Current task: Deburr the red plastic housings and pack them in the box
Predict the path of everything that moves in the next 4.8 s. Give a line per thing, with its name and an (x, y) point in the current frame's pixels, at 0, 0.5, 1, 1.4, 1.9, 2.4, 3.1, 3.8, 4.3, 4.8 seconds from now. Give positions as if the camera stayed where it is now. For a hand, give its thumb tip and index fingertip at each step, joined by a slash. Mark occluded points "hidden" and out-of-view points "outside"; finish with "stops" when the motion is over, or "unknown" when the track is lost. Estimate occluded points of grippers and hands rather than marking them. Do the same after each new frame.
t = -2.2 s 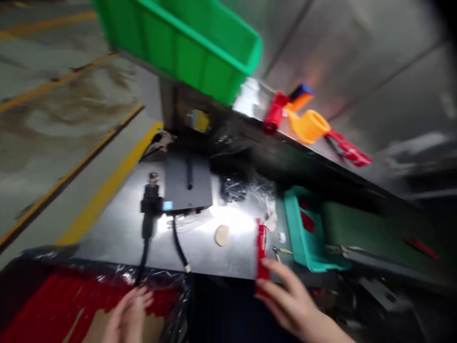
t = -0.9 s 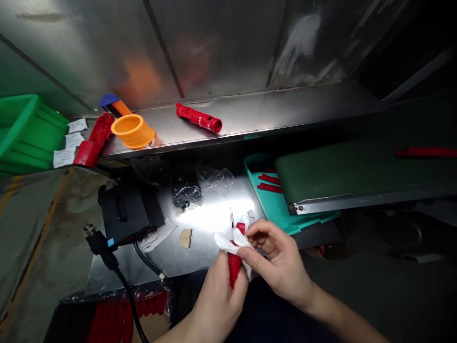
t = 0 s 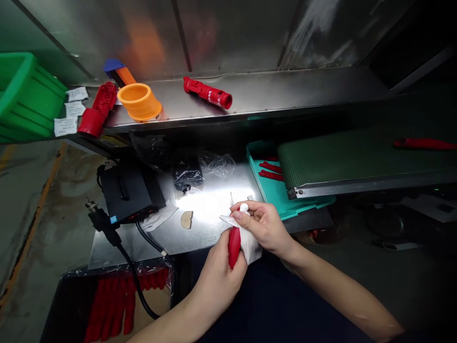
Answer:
red plastic housing: hidden (236, 238) (235, 233) (237, 232) (236, 235) (236, 241) (235, 237) (235, 248) (236, 282) (242, 312)
white wiping cloth: (247, 241) (251, 253) (259, 221) (242, 249) (244, 253) (243, 237) (256, 249) (258, 274) (282, 306) (282, 323)
right hand: (232, 214)/(230, 214) (236, 228)/(232, 207) (258, 187)/(249, 197) (246, 249)/(237, 253) (237, 248)/(235, 249) (242, 243)/(249, 252) (247, 230)/(251, 228) (249, 258)/(241, 238) (282, 255)/(251, 267) (253, 308)/(267, 298)

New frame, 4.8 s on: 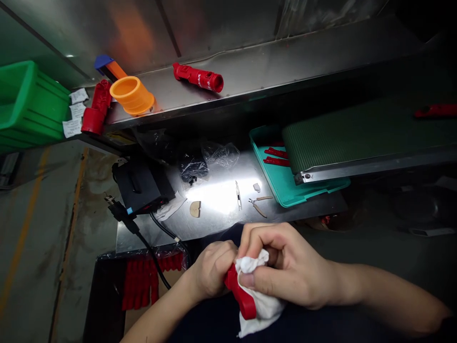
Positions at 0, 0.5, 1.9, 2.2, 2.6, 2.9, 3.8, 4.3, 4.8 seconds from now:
red plastic housing: (239, 290) (235, 290) (228, 269) (228, 256) (226, 279) (184, 239) (160, 203) (201, 204) (228, 195)
white wiping cloth: (259, 297) (254, 300) (247, 319) (249, 312) (231, 290) (213, 211) (206, 205) (203, 202) (203, 202)
small black plastic insert: hidden hidden hidden hidden hidden hidden (176, 201) (219, 203) (236, 216)
left hand: (246, 266)/(235, 270) (237, 265)/(233, 267) (235, 265)/(237, 263) (237, 259)/(236, 256) (230, 263)/(232, 262) (199, 236)/(191, 229) (166, 198)/(163, 197) (212, 199)/(212, 196) (218, 190)/(237, 188)
right hand: (239, 284)/(254, 276) (237, 294)/(231, 275) (245, 330)/(219, 321) (238, 291)/(219, 299) (220, 272)/(199, 278) (209, 200)/(210, 199) (173, 196)/(180, 203) (226, 209)/(214, 202) (242, 219)/(230, 214)

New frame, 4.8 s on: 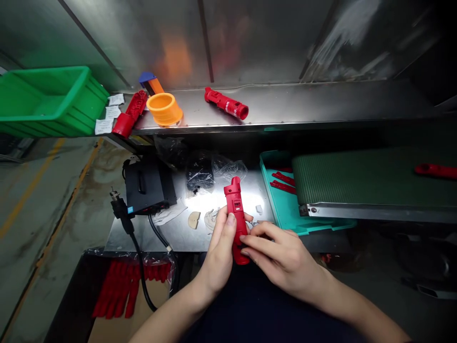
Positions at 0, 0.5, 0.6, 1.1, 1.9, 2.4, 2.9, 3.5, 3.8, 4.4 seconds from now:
red plastic housing: (237, 220) (228, 226) (226, 227) (206, 224) (195, 207) (205, 210) (217, 211) (198, 219) (193, 224) (199, 231)
small side cutters: hidden hidden hidden hidden hidden hidden hidden (257, 225) (247, 233) (249, 243)
small black plastic insert: (243, 245) (232, 252) (229, 253) (213, 246) (209, 230) hidden hidden (201, 234) (195, 241) (201, 251)
left hand: (229, 214)/(246, 214) (221, 220)/(238, 216) (219, 222)/(235, 217) (193, 219)/(214, 216) (201, 223)/(198, 205) (216, 233)/(211, 206) (232, 233)/(223, 206) (191, 207)/(202, 207) (187, 209)/(200, 214) (189, 215)/(211, 225)
right hand: (248, 248)/(237, 241) (238, 254)/(227, 253) (235, 257)/(224, 255) (228, 245)/(228, 234) (210, 233)/(210, 220) (219, 227)/(220, 216) (235, 228)/(233, 214) (250, 228)/(253, 224) (244, 238)/(252, 241) (248, 257)/(242, 245)

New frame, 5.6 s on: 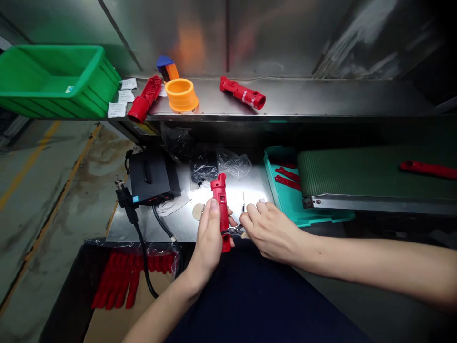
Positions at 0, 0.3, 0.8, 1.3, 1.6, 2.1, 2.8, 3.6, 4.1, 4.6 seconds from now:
red plastic housing: (221, 212) (219, 216) (211, 215) (205, 209) (187, 209) (202, 219) (222, 245) (221, 246) (224, 242) (225, 240)
small side cutters: (236, 231) (232, 235) (225, 234) (220, 225) (244, 225) (248, 226) (239, 240) (238, 241) (239, 238) (239, 237)
small black plastic insert: (225, 233) (223, 237) (215, 235) (208, 227) (189, 228) (202, 239) (219, 251) (219, 251) (220, 247) (222, 245)
left hand: (215, 200)/(230, 208) (214, 202)/(226, 212) (203, 203)/(218, 215) (197, 195)/(213, 206) (171, 191)/(199, 200) (193, 198)/(215, 211) (229, 204)/(250, 240) (232, 207)/(246, 234) (230, 201)/(245, 227) (233, 201)/(244, 229)
right hand: (256, 230)/(249, 225) (245, 229)/(244, 225) (240, 226)/(238, 223) (235, 216)/(233, 218) (261, 220)/(252, 224) (260, 220)/(243, 216) (248, 222)/(246, 218) (246, 223)/(247, 221) (246, 219)/(244, 217) (248, 215)/(249, 217)

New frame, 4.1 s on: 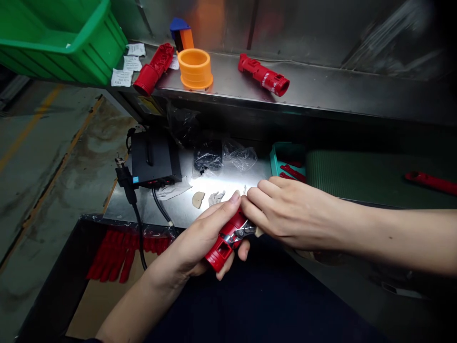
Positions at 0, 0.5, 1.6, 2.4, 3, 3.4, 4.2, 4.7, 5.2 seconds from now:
red plastic housing: (231, 233) (232, 231) (231, 231) (226, 238) (232, 221) (227, 205) (269, 212) (259, 214) (252, 212)
small side cutters: (246, 231) (249, 228) (245, 228) (236, 240) (250, 234) (274, 229) (404, 235) hidden hidden
left hand: (241, 191)/(253, 220) (244, 191)/(252, 222) (246, 195)/(248, 221) (240, 200)/(249, 223) (225, 192)/(255, 216) (237, 199)/(245, 194) (295, 224)/(278, 204) (283, 224)/(273, 206) (278, 228)/(268, 213)
right hand: (256, 213)/(252, 209) (258, 208)/(257, 211) (255, 210)/(253, 210) (247, 211)/(250, 213) (262, 201)/(271, 205) (283, 206)/(271, 202) (330, 216)/(315, 198) (329, 215)/(318, 195) (325, 210)/(312, 195)

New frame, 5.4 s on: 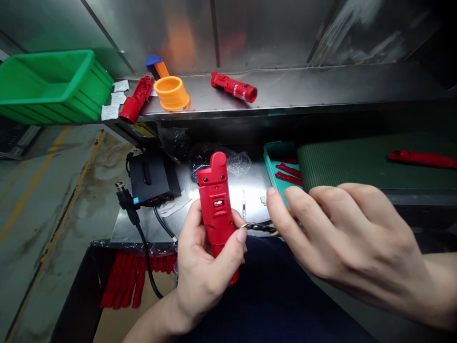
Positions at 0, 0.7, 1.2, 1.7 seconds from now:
red plastic housing: (218, 217) (193, 216) (211, 206) (177, 220)
slim metal deburring tool: (244, 204) (244, 204) (244, 204) (236, 208)
left hand: (245, 226)/(234, 214) (208, 209)/(203, 197) (216, 201)/(219, 191) (194, 228)/(194, 195)
right hand: (285, 207)/(270, 195) (265, 223)/(265, 216) (251, 211)/(254, 208) (239, 207)/(243, 205)

